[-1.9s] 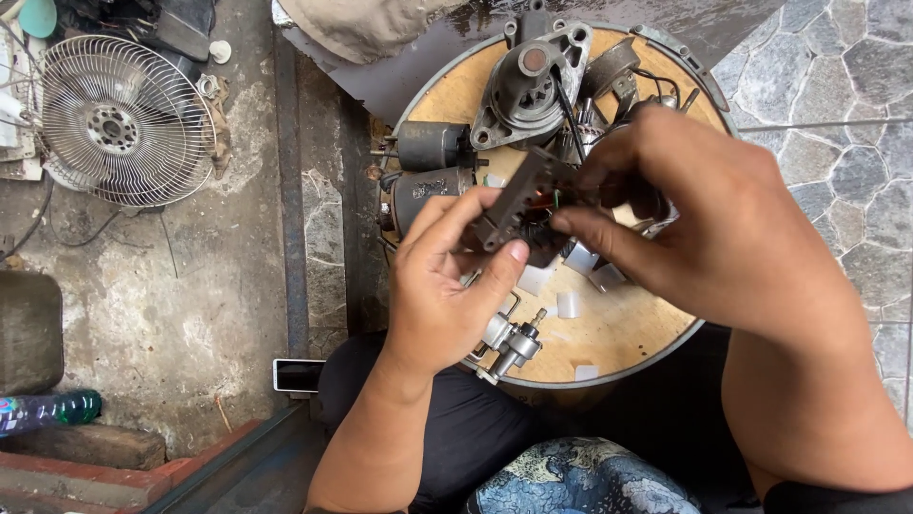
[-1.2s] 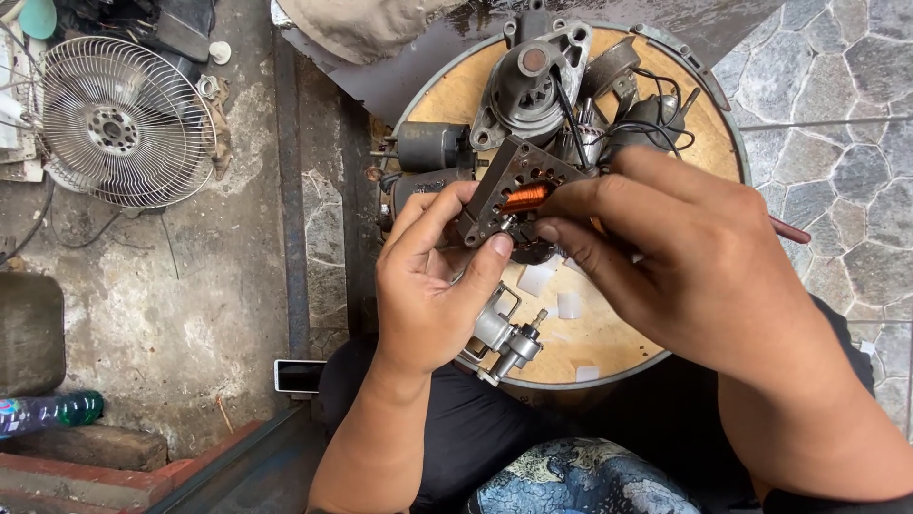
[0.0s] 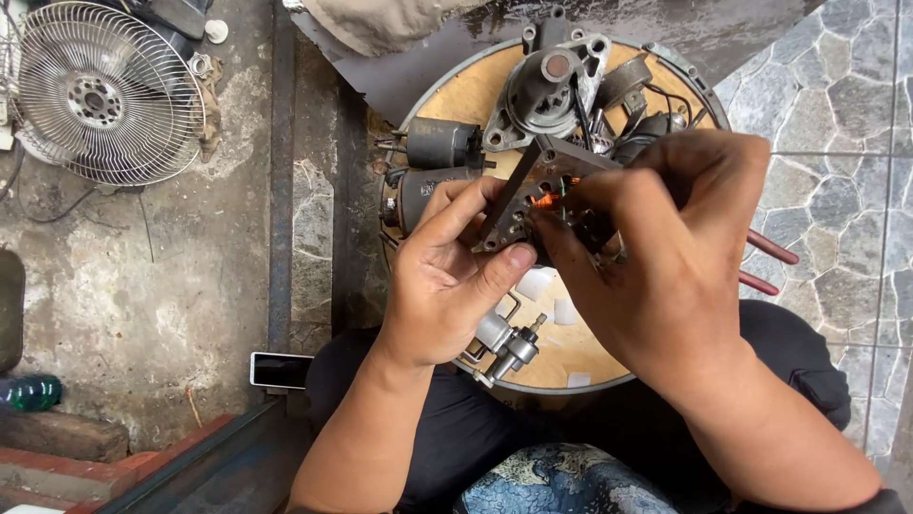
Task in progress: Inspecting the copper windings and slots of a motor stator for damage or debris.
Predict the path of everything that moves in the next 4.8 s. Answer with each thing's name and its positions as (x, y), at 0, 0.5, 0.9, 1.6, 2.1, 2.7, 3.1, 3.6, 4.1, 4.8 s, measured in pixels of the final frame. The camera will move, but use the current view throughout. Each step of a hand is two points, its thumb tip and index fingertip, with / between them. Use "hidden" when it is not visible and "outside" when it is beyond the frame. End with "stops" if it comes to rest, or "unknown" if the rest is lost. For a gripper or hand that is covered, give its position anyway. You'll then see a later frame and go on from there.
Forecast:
square metal stator core: (552, 203) (574, 208) (578, 215) (549, 185) (548, 189) (547, 187) (545, 193) (550, 201) (556, 198) (541, 190)
left hand: (522, 255)/(506, 182) (531, 261)/(519, 192) (535, 262)/(526, 197) (506, 231)/(488, 166) (516, 233)/(501, 171) (514, 233)/(498, 170) (504, 239)/(483, 171) (509, 254)/(490, 189) (515, 251)/(495, 186) (503, 239)/(479, 171)
right hand: (542, 201)/(597, 190) (563, 204)/(634, 111) (575, 220)/(628, 78) (573, 216)/(622, 128) (574, 225)/(584, 209) (551, 247)/(549, 227) (546, 273)/(543, 253) (552, 197)/(580, 224) (550, 202)/(591, 220) (543, 272)/(544, 251)

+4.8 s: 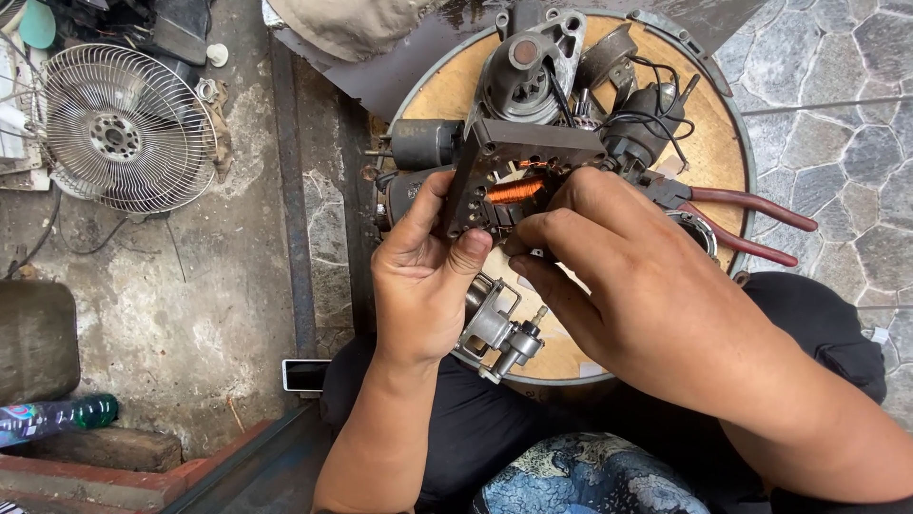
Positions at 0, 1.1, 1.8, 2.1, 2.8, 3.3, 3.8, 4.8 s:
square metal stator core: (521, 181) (523, 183) (535, 196) (538, 200) (527, 188) (519, 177) (537, 207) (490, 222)
left hand: (485, 236)/(457, 169) (480, 242)/(455, 173) (498, 252)/(489, 196) (504, 251)/(494, 202) (485, 245)/(460, 179) (485, 233)/(462, 167) (510, 238)/(503, 184) (479, 230)/(473, 193)
right hand: (522, 267)/(521, 246) (527, 264)/(549, 276) (536, 194)/(583, 218) (544, 191)/(600, 220) (545, 227)/(545, 197) (519, 264)/(514, 242) (539, 208)/(553, 189) (503, 201)/(575, 199)

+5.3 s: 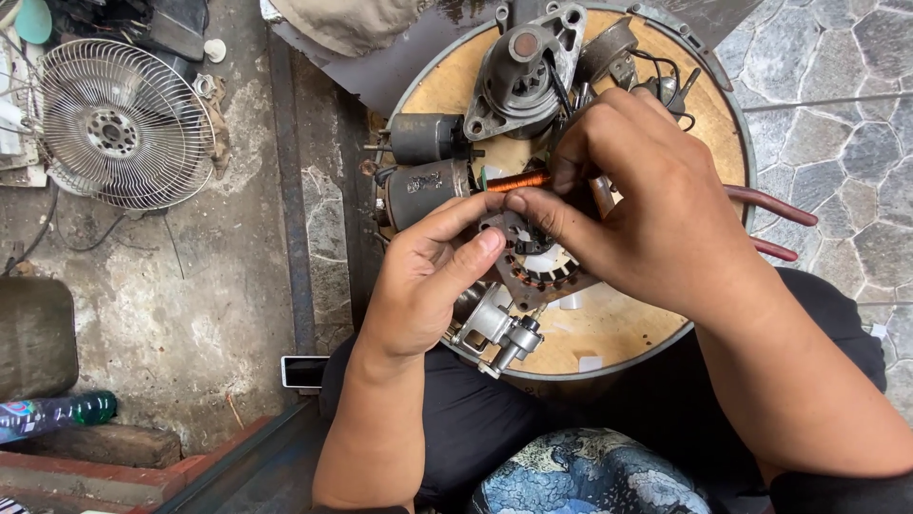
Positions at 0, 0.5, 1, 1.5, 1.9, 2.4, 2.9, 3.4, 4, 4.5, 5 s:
square metal stator core: (535, 253) (565, 252) (552, 233) (532, 200) (528, 197) (528, 197) (530, 204) (552, 204) (522, 187) (522, 189) (515, 187)
left hand: (495, 239)/(510, 193) (525, 270)/(525, 206) (534, 266)/(521, 200) (504, 248)/(474, 182) (501, 247)/(471, 181) (506, 244)/(478, 178) (507, 253)/(489, 190) (522, 247)/(516, 186) (489, 226)/(465, 165) (490, 224)/(467, 170) (478, 227)/(452, 169)
right hand: (512, 191)/(575, 187) (526, 218)/(580, 194) (520, 214)/(584, 198) (550, 226)/(554, 206) (550, 247)/(541, 198) (521, 216)/(527, 195) (535, 203)/(588, 182) (579, 210)/(616, 30) (559, 216)/(631, 48) (541, 199)/(569, 208) (523, 236)/(519, 210)

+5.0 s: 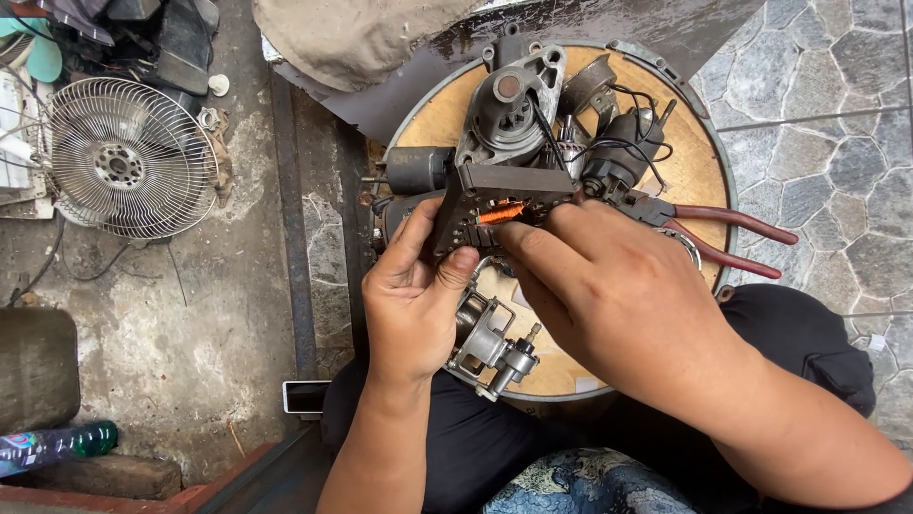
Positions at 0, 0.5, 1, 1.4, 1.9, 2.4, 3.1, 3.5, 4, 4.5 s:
square metal stator core: (506, 213) (510, 214) (513, 215) (507, 213) (503, 211) (500, 200) (511, 218) (475, 233) (519, 272) (520, 271)
left hand: (472, 251)/(446, 196) (477, 255)/(452, 199) (477, 253)/(453, 198) (476, 253)/(453, 199) (472, 251)/(453, 197) (474, 249)/(446, 191) (488, 253)/(469, 201) (462, 245)/(449, 204) (478, 251)/(492, 213) (478, 253)/(492, 213)
right hand: (515, 260)/(510, 236) (541, 269)/(508, 230) (527, 251)/(526, 242) (545, 226)/(546, 239) (506, 245)/(523, 247) (503, 277)/(491, 255) (530, 207)/(526, 204) (500, 227)/(520, 208) (502, 223)/(532, 210) (511, 220)/(548, 212)

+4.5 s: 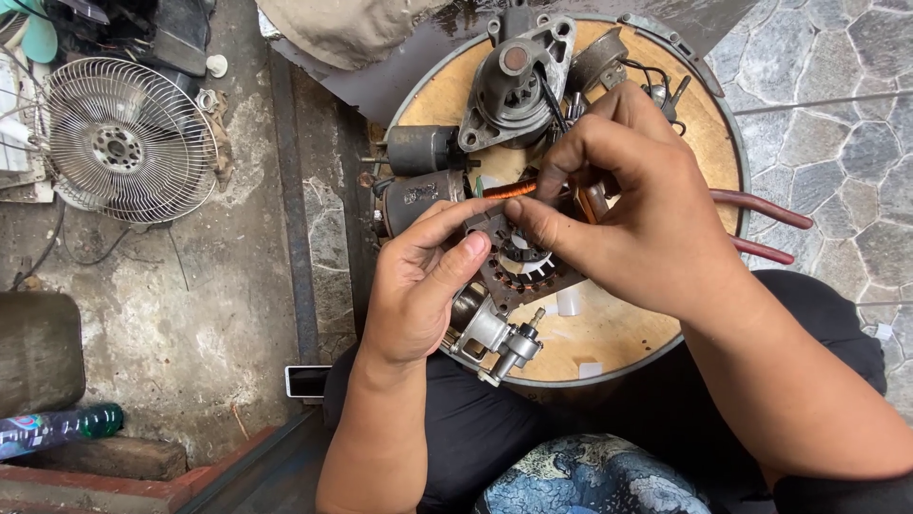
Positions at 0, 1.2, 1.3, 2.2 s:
square metal stator core: (524, 257) (551, 250) (558, 243) (560, 247)
left hand: (479, 239)/(494, 197) (420, 228)/(444, 159) (459, 221)/(346, 134) (521, 274)/(515, 219)
right hand: (515, 204)/(553, 196) (540, 222)/(571, 211) (547, 206)/(582, 195) (537, 231)/(565, 219)

